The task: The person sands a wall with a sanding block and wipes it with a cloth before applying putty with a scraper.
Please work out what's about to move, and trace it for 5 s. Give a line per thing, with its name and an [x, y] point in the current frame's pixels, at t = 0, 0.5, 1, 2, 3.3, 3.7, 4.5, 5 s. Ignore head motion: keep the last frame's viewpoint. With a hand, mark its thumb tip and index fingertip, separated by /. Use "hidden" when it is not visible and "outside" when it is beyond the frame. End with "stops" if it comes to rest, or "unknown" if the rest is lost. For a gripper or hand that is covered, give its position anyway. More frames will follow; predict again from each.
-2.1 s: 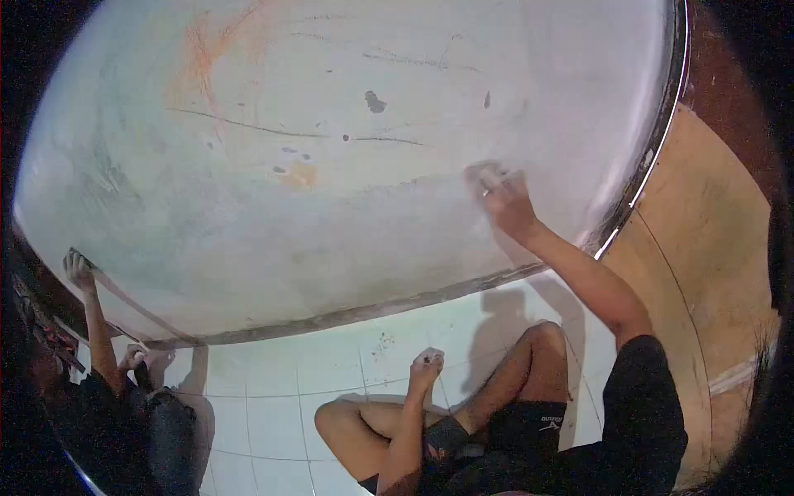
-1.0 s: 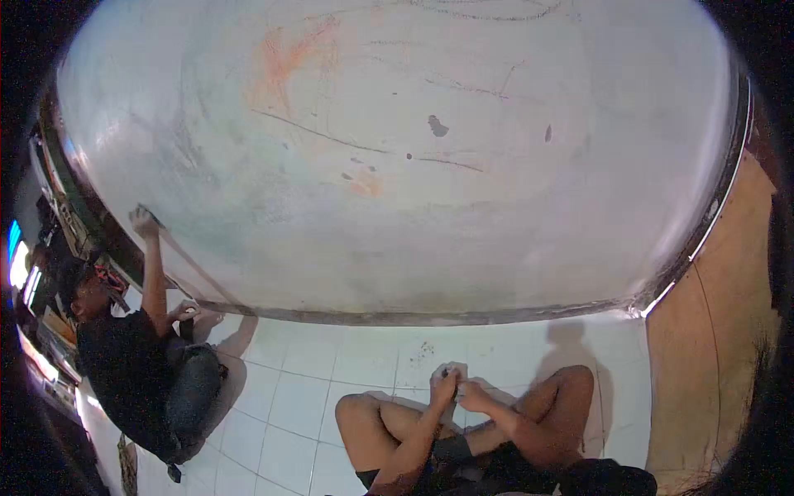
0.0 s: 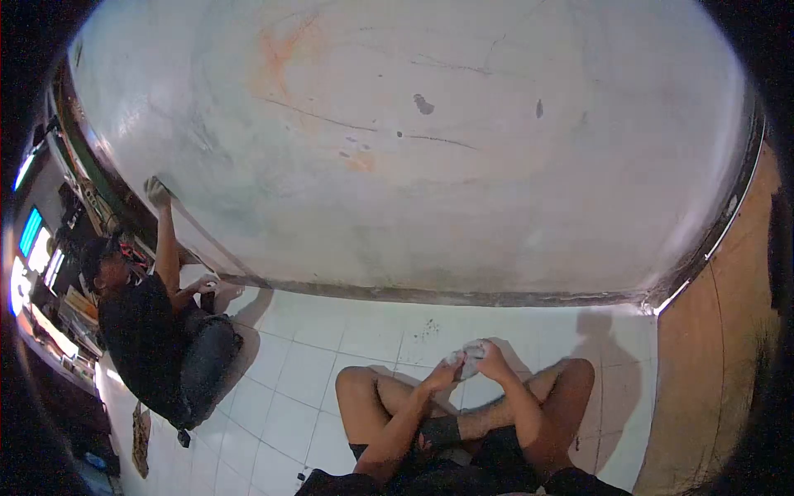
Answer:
flat folded dusty sandpaper: [468, 365] [321, 165] [289, 126] [252, 93] [303, 134] [257, 126] [328, 184] [323, 181]
small rolled dusty sandpaper: [475, 353] [469, 353] [467, 358] [462, 365] [470, 370] [460, 368] stops
left hand: [464, 355]/[463, 363] [345, 168]/[313, 152] [313, 121]/[276, 110] [275, 89]/[241, 81] [340, 134]/[295, 121] [289, 117]/[251, 110] [349, 194]/[322, 170] [337, 190]/[323, 167]
right hand: [470, 354]/[471, 347] [463, 355]/[467, 350] [461, 363]/[462, 359] [458, 368]/[461, 362] [466, 376]/[466, 372] [456, 372]/[458, 363] stops

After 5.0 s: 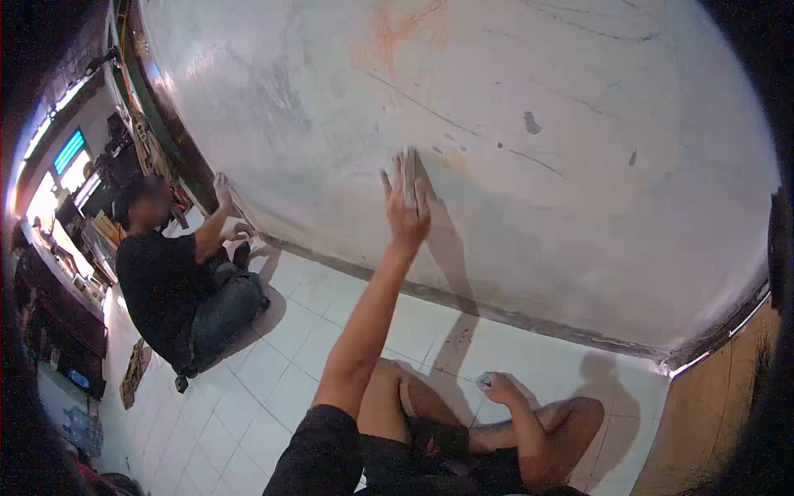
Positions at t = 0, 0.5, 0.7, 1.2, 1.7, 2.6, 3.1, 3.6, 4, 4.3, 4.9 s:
flat folded dusty sandpaper: [408, 169] [370, 93] [401, 170] [401, 150] [384, 111] [402, 148] [402, 158] [397, 142] [383, 110] [433, 304] [470, 366]
left hand: [421, 181]/[412, 154] [387, 106]/[370, 84] [414, 177]/[399, 153] [412, 163]/[399, 136] [392, 126]/[386, 99] [409, 159]/[403, 133] [407, 167]/[401, 142] [404, 156]/[398, 127] [392, 131]/[387, 98] [433, 316]/[439, 295] [472, 374]/[478, 368]

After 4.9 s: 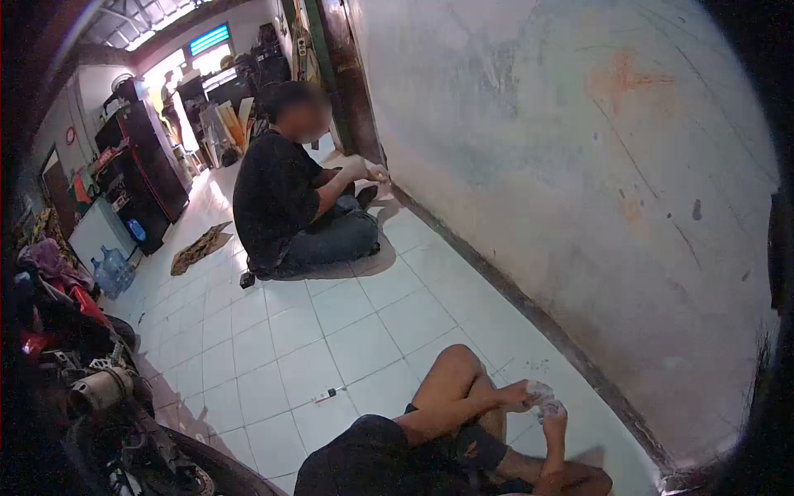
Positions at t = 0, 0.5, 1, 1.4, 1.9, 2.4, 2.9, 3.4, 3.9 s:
flat folded dusty sandpaper: [538, 393] [546, 394] [549, 395] [559, 400] [564, 408] [556, 419] [561, 414] [565, 414] [627, 370]
small rolled dusty sandpaper: [550, 410] [555, 410] hidden hidden hidden [549, 399] [545, 399] [546, 398] [549, 391]
left hand: [537, 401]/[544, 398] [547, 398]/[550, 393] [552, 391]/[550, 389] [555, 392]/[561, 393] [564, 410]/[572, 407] [554, 406]/[558, 408] [555, 403]/[555, 404] [552, 404]/[549, 400] [552, 398]/[555, 397]
right hand: [545, 406]/[546, 401] [556, 404]/[554, 406] [555, 403]/[562, 405] [563, 398]/[564, 400] [564, 401]/[569, 399] [565, 415]/[567, 413] [562, 411]/[567, 408] [564, 408]/[572, 407] [621, 361]/[627, 353]

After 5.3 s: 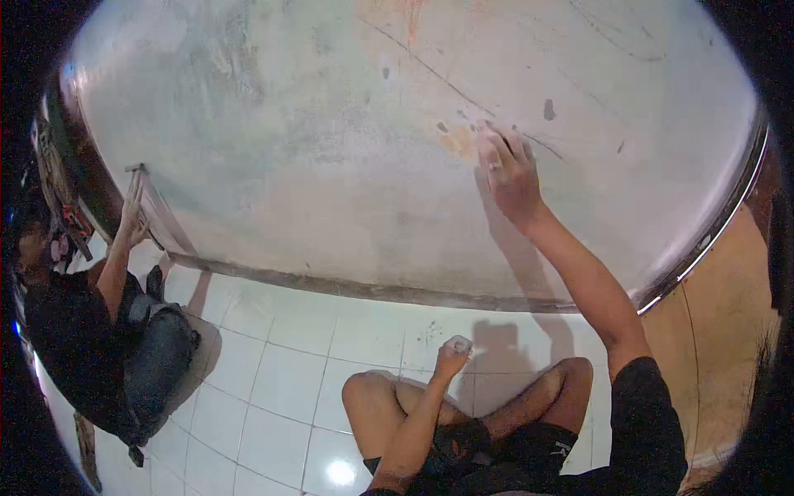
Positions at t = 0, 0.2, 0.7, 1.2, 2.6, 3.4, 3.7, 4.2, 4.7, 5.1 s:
flat folded dusty sandpaper: [496, 141] [493, 147] [496, 162] [500, 160] [488, 367] [485, 368] [489, 357] [477, 192] [461, 151] [462, 155]
left hand: [469, 345]/[469, 345] [469, 347]/[468, 348] [470, 350]/[469, 349] [472, 353]/[469, 350] [474, 363]/[480, 357] [469, 363]/[471, 356] [462, 358]/[463, 351] [452, 350]/[451, 348] [457, 347]/[455, 347] [462, 351]/[457, 352]
right hand: [487, 158]/[480, 134] [484, 167]/[478, 147] [486, 182]/[480, 167] [492, 178]/[479, 168] [487, 367]/[486, 362] [488, 376]/[485, 365] [483, 352]/[478, 355] [475, 211]/[479, 199] [481, 183]/[458, 153] [486, 184]/[460, 159]

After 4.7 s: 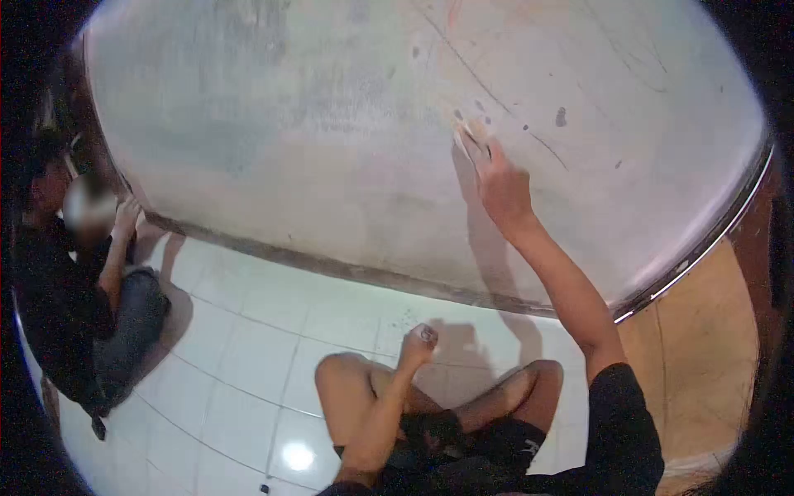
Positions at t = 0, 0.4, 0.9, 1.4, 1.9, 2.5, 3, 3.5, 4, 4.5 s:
flat folded dusty sandpaper: [473, 140] [473, 145] [484, 169] [471, 151] [475, 162] [473, 158] [475, 168] [473, 159] [472, 255] [459, 265]
right hand: [487, 174]/[471, 142] [491, 176]/[471, 147] [499, 184]/[478, 159] [489, 180]/[474, 158] [491, 183]/[474, 155] [479, 178]/[479, 170] [476, 188]/[474, 174] [475, 181]/[475, 171] [475, 251]/[468, 246] [474, 253]/[465, 260]

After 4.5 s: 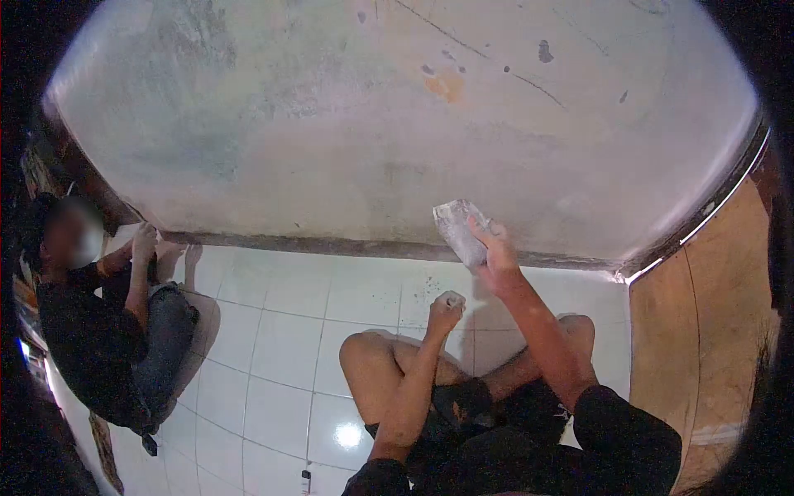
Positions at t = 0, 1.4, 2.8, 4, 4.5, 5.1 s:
flat folded dusty sandpaper: [462, 231] [468, 124] [487, 130] [494, 155] [478, 338] [478, 321]
small rolled dusty sandpaper: [453, 300] [457, 302] [452, 306] [454, 317] [548, 326] [634, 328]
left hand: [460, 300]/[462, 302] [465, 305]/[465, 305] [458, 307]/[458, 307] [460, 319]/[463, 320] [487, 348]/[493, 329] [481, 327]/[483, 320]
right hand: [475, 216]/[469, 223] [464, 149]/[449, 136] [480, 151]/[465, 136] [491, 169]/[472, 154] [477, 338]/[472, 333] [627, 328]/[629, 325]

